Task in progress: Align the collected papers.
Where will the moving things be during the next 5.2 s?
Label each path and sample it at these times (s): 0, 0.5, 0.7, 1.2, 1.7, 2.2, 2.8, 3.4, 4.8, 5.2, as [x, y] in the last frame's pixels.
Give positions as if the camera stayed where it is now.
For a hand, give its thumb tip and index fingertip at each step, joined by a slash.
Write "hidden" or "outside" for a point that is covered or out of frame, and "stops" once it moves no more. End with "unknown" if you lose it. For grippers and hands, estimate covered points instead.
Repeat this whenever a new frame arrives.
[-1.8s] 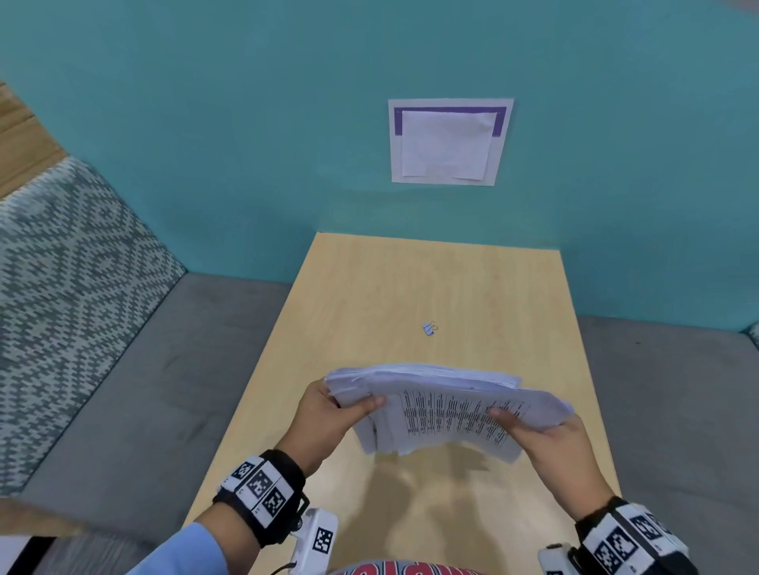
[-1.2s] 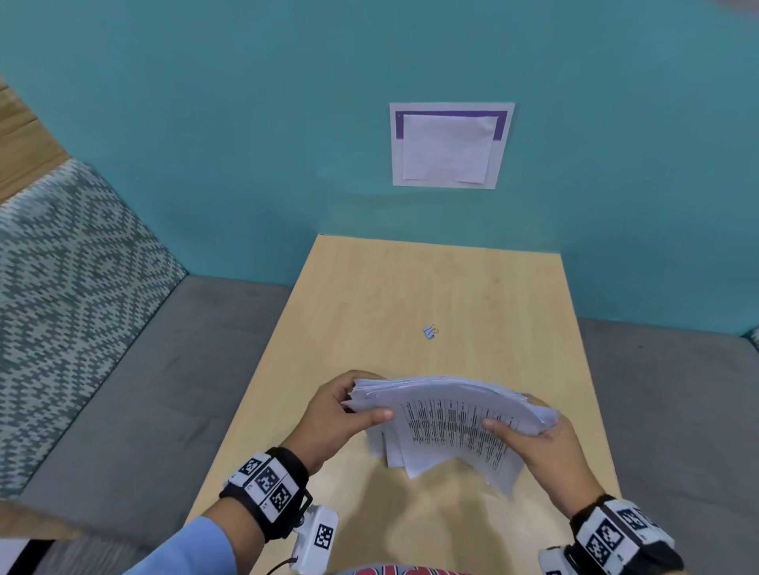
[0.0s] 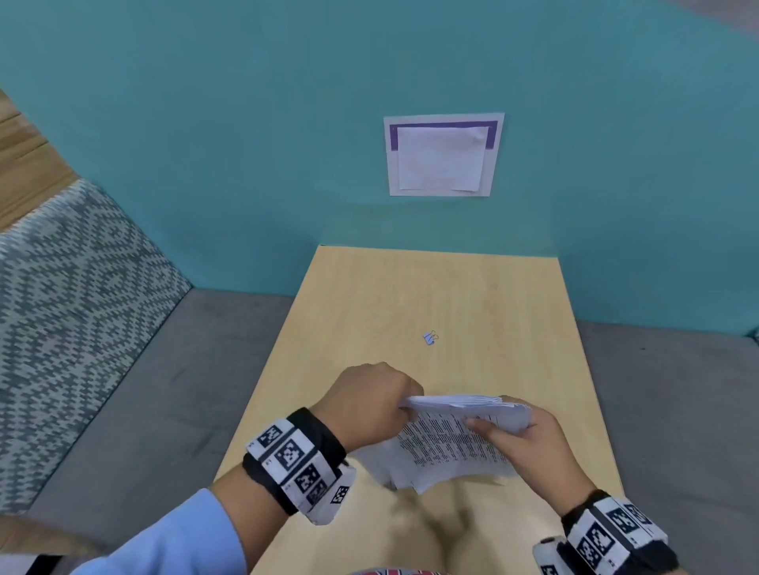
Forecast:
stack of printed papers: [445, 436] [454, 380] [456, 407] [439, 429] [433, 417] [426, 401] [435, 411] [436, 417] [425, 416] [426, 417]
left hand: [403, 407]/[406, 409] [361, 380]/[366, 366] [360, 418]/[362, 395] [344, 421]/[365, 406] [366, 400]/[375, 388] [376, 423]/[370, 411] [363, 413]/[363, 399] [361, 413]/[368, 413] [399, 394]/[389, 378] [382, 391]/[377, 376]
right hand: [473, 422]/[473, 413] [532, 405]/[521, 387] [525, 423]/[524, 403] [522, 440]/[500, 416] [500, 422]/[486, 410] [491, 434]/[496, 432] [499, 433]/[494, 423] [510, 435]/[506, 426] [461, 402]/[456, 396] [459, 431]/[459, 408]

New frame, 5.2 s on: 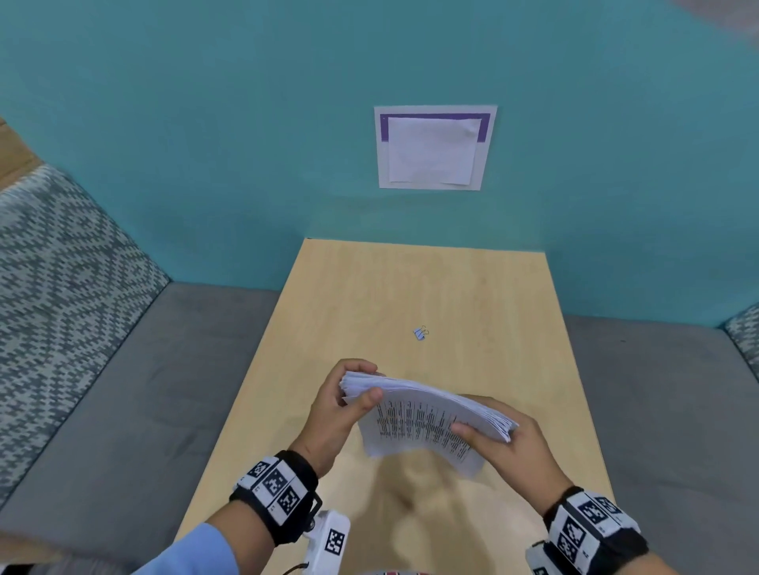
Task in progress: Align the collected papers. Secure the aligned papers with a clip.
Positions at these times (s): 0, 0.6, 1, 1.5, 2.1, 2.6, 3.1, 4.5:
stack of printed papers: [423, 417] [421, 414] [431, 411] [431, 405] [426, 427] [431, 384] [428, 410] [318, 391]
small blue binder clip: [420, 334] [420, 334] [420, 334] [420, 334] [420, 334] [420, 334] [420, 334] [401, 336]
left hand: [379, 392]/[372, 375] [393, 379]/[393, 377] [413, 405]/[408, 375] [408, 386]/[408, 378] [403, 389]/[402, 369] [403, 385]/[402, 367] [401, 401]/[398, 395] [282, 381]/[287, 384]
right hand: [456, 431]/[456, 407] [457, 406]/[453, 409] [457, 407]/[452, 413] [451, 406]/[478, 442] [460, 401]/[456, 390] [456, 402]/[455, 390] [452, 405]/[453, 402] [407, 335]/[409, 340]

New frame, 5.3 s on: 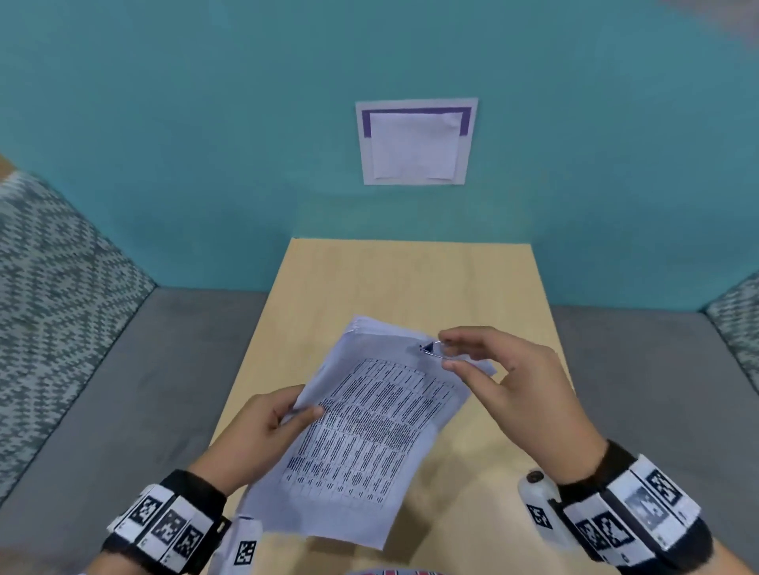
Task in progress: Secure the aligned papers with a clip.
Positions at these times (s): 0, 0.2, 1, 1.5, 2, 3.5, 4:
stack of printed papers: [362, 429] [360, 445] [342, 460] [327, 442] [348, 442] [368, 394] [408, 403]
small blue binder clip: [432, 349] [455, 358] [450, 375] [433, 387] [409, 342] [375, 269] [408, 329]
left hand: [319, 407]/[301, 425] [319, 422]/[299, 442] [285, 441]/[318, 439] [236, 426]/[297, 407] [289, 409]/[297, 420] [302, 374]/[317, 362] [363, 424]/[365, 409]
right hand: [449, 364]/[444, 340] [474, 369]/[469, 354] [472, 384]/[468, 383] [449, 397]/[450, 387] [423, 370]/[429, 322] [434, 404]/[428, 401] [460, 424]/[452, 416]

